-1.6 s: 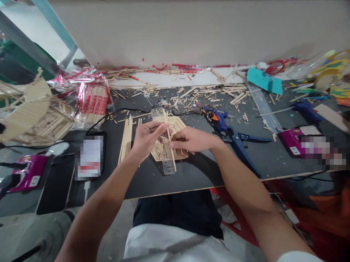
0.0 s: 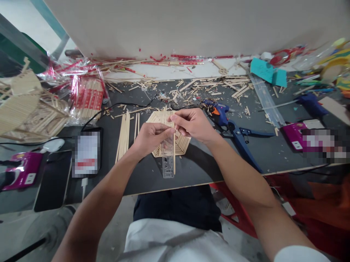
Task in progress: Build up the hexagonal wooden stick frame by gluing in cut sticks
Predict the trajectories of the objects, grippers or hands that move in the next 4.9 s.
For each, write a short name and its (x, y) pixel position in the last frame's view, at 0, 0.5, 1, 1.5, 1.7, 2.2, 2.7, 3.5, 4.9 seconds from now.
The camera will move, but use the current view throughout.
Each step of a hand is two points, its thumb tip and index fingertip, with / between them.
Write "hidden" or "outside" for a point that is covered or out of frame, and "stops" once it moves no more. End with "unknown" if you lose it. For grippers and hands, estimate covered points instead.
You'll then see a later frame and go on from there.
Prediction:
clear plastic ruler: (168, 145) (174, 136) (183, 122) (173, 110) (173, 109) (173, 110) (173, 111) (166, 105) (166, 112)
long wooden stick: (174, 143) (180, 135) (189, 125) (180, 113) (179, 112) (179, 112) (179, 112) (173, 110) (173, 112)
left hand: (178, 132)/(176, 135) (182, 136)/(179, 139) (193, 141)/(187, 148) (184, 132)/(181, 138) (183, 132)/(181, 138) (182, 133)/(179, 138) (181, 134)/(179, 139) (180, 129)/(181, 133) (180, 127)/(184, 133)
right hand: (169, 118)/(172, 126) (179, 105)/(180, 114) (196, 89)/(195, 104) (176, 111)/(178, 121) (175, 111)/(177, 121) (174, 113)/(178, 122) (173, 114)/(179, 123) (171, 115)/(170, 118) (171, 116)/(172, 121)

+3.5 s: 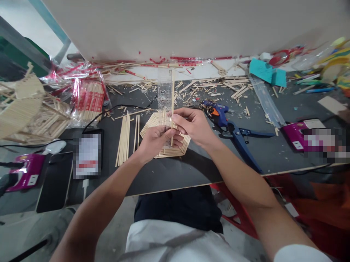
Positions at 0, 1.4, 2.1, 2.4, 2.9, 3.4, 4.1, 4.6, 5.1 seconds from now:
clear plastic ruler: (165, 107) (165, 113) (165, 112) (165, 111) (165, 111) (166, 108) (180, 117) stops
long wooden stick: (172, 111) (173, 114) (172, 113) (172, 114) (172, 112) (173, 110) (185, 121) stops
left hand: (180, 130)/(180, 134) (180, 128)/(183, 134) (181, 129)/(184, 135) (180, 129)/(184, 135) (181, 130)/(184, 135) (180, 132)/(182, 136) (183, 143)/(181, 150) stops
right hand: (170, 116)/(169, 119) (170, 118)/(171, 122) (170, 118)/(171, 122) (171, 118)/(170, 122) (171, 118)/(170, 121) (170, 119)/(171, 120) (197, 93)/(186, 105) stops

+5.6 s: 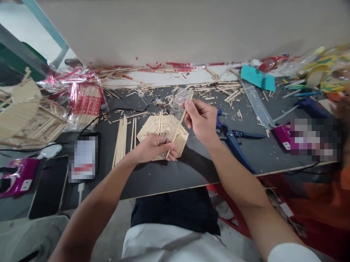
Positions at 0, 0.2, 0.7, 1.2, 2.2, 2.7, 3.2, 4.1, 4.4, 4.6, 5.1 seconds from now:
clear plastic ruler: (175, 120) (174, 121) (174, 124) (173, 123) (167, 117) (163, 114) (168, 117) (174, 122) (172, 124) (166, 120) (155, 115)
long wooden stick: (180, 124) (180, 125) (180, 128) (179, 127) (173, 119) (170, 115) (174, 119) (181, 125) (178, 127) (173, 121) (162, 116)
left hand: (180, 147)/(177, 153) (180, 147)/(177, 154) (181, 148)/(179, 154) (180, 147)/(178, 153) (178, 139)/(177, 146) (176, 138)/(175, 144) (177, 142)/(176, 147) (180, 147)/(179, 153) (179, 145)/(177, 151) (177, 141)/(175, 147) (169, 130)/(169, 137)
right hand: (187, 98)/(181, 112) (185, 99)/(180, 113) (185, 99)/(181, 114) (184, 100)/(180, 113) (174, 110)/(174, 118) (166, 118)/(169, 122) (172, 111)/(171, 112) (188, 98)/(180, 103) (183, 95)/(175, 102) (172, 88)/(168, 98) (151, 86)/(156, 96)

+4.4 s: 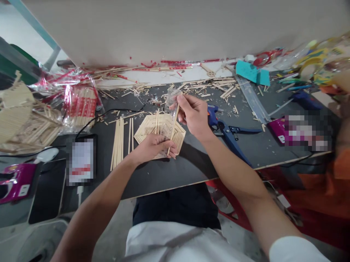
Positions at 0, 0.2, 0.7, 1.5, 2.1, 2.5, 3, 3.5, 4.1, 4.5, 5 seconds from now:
clear plastic ruler: (168, 123) (162, 119) (151, 115) (152, 113) stops
long wooden stick: (174, 125) (169, 120) (158, 115) (158, 113) stops
left hand: (176, 143)/(175, 150) (174, 139)/(172, 145) (165, 129)/(166, 136) (168, 127)/(169, 135) stops
right hand: (178, 93)/(171, 101) (166, 87)/(163, 97) (146, 85)/(151, 95) (146, 83)/(150, 95) (147, 79)/(150, 93) (145, 81)/(150, 94) (146, 82)/(150, 93) (146, 82)/(150, 93) (149, 84)/(149, 93) stops

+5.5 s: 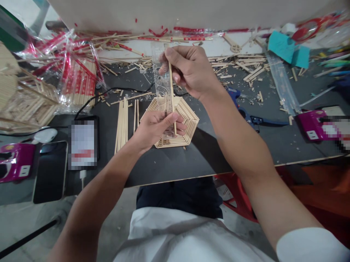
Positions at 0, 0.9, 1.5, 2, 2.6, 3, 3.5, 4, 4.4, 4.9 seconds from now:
clear plastic ruler: (164, 89) (163, 94) (163, 87) (164, 85) (159, 81) (161, 79) (161, 79) (161, 80) (162, 81) (147, 89)
long wooden stick: (172, 90) (171, 93) (173, 88) (174, 85) (169, 80) (172, 78) (172, 77) (173, 78) (173, 78) (189, 72)
left hand: (182, 112)/(181, 122) (180, 114)/(178, 122) (183, 116)/(182, 124) (182, 117)/(182, 124) (179, 113)/(179, 121) (182, 115)/(179, 127) (184, 116)/(178, 129) (186, 116)/(179, 130) (187, 117)/(178, 129) (158, 103)/(155, 105)
right hand: (162, 47)/(163, 64) (157, 40)/(164, 58) (162, 24)/(164, 53) (161, 22)/(165, 51) (168, 91)/(168, 94) (169, 91)/(172, 94) (169, 91)/(176, 95) (169, 92)/(175, 96) (171, 92)/(175, 95) (186, 84)/(190, 87)

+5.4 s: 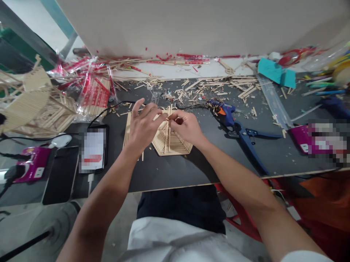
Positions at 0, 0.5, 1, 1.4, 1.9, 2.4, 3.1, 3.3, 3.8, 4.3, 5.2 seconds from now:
long wooden stick: (168, 119) (168, 118) (169, 117) (168, 116) (177, 108) (179, 109) (180, 106) (180, 108) (185, 113) (183, 114) (176, 111)
blue-handled cutters: (249, 139) (249, 139) (249, 139) (249, 139) (250, 139) (251, 143) (199, 140) (189, 136) (184, 133) (183, 133) (178, 130)
left hand: (161, 118)/(169, 117) (161, 119)/(168, 120) (163, 118)/(168, 119) (162, 117)/(167, 118) (164, 117)/(166, 118) (164, 117)/(165, 114) (164, 117)/(164, 117) (165, 118)/(165, 118) (170, 122)/(170, 122) (170, 122)/(170, 122) (163, 120)/(164, 120)
right hand: (171, 122)/(171, 124) (170, 123)/(168, 125) (172, 121)/(167, 123) (172, 119)/(165, 119) (248, 147)/(259, 132) (256, 157)/(263, 140) (203, 149)/(202, 156) (192, 146)/(189, 149) (187, 144)/(183, 144) (186, 144)/(182, 143) (178, 134)/(187, 146)

